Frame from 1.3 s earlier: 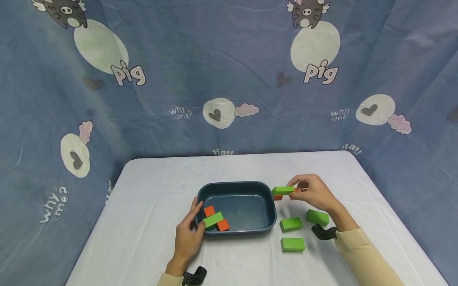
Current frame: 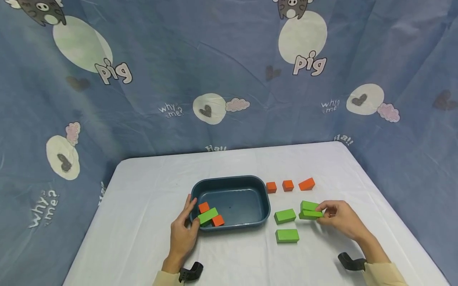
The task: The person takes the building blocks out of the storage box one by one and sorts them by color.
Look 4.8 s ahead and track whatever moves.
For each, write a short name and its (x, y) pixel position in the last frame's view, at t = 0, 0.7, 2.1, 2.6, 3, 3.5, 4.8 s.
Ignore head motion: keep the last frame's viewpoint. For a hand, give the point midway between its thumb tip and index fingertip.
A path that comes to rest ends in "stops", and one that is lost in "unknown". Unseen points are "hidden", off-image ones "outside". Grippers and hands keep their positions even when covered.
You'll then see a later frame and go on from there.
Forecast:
thin green block: (311, 214) (315, 229) (307, 231) stops
right hand: (308, 216) (312, 229) (302, 195) (277, 183) (258, 180) (232, 175) (196, 188)

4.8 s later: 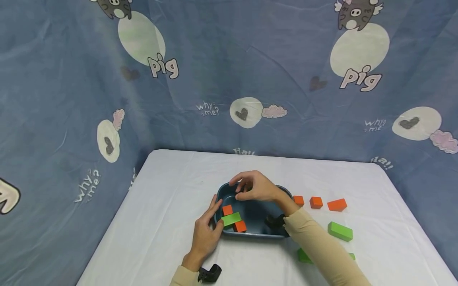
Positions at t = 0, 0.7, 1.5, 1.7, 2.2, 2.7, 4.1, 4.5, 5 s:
orange cube: (228, 210) (228, 210) (232, 208) (234, 208) (236, 206) (237, 202) (281, 184) (297, 183) (328, 184)
right hand: (227, 190) (223, 206) (226, 206) (227, 208) (229, 208) (229, 203) (272, 185) (288, 185) (317, 186)

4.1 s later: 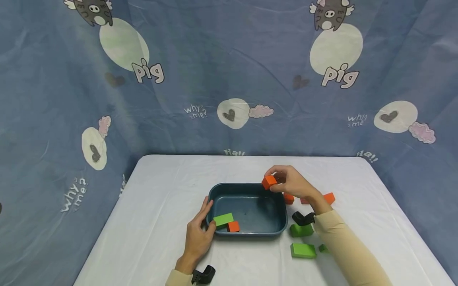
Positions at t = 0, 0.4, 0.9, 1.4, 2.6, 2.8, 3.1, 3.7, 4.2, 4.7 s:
orange cube: (269, 182) (284, 181) (315, 180) (336, 183) (348, 195) (346, 197) stops
right hand: (260, 183) (276, 183) (304, 182) (325, 184) (336, 194) (335, 197) (334, 199) (335, 198) (341, 191) (333, 179)

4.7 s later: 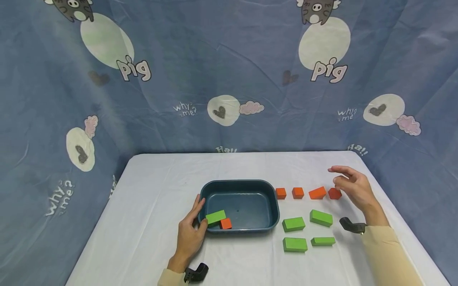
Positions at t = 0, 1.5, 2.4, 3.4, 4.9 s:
right hand: (323, 174) (256, 159) (220, 172) (211, 194) (213, 213)

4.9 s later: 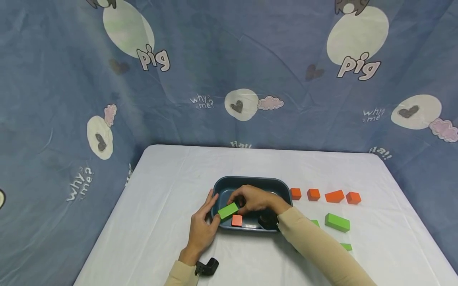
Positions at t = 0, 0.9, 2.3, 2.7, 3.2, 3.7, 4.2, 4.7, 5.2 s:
thick green block: (228, 211) (228, 203) (288, 181) (316, 185) (351, 196) (373, 209) (379, 220) (376, 227) (377, 228)
right hand: (226, 209) (225, 201) (285, 180) (310, 186) (345, 196) (367, 209) (372, 218) (370, 225) (370, 228)

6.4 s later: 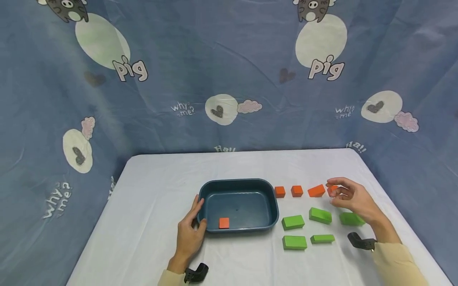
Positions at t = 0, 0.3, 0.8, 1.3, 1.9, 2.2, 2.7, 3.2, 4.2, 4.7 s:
right hand: (321, 192) (307, 185) (280, 176) (258, 175) (230, 178) (220, 186) (215, 199) (212, 211) (217, 224) (215, 217)

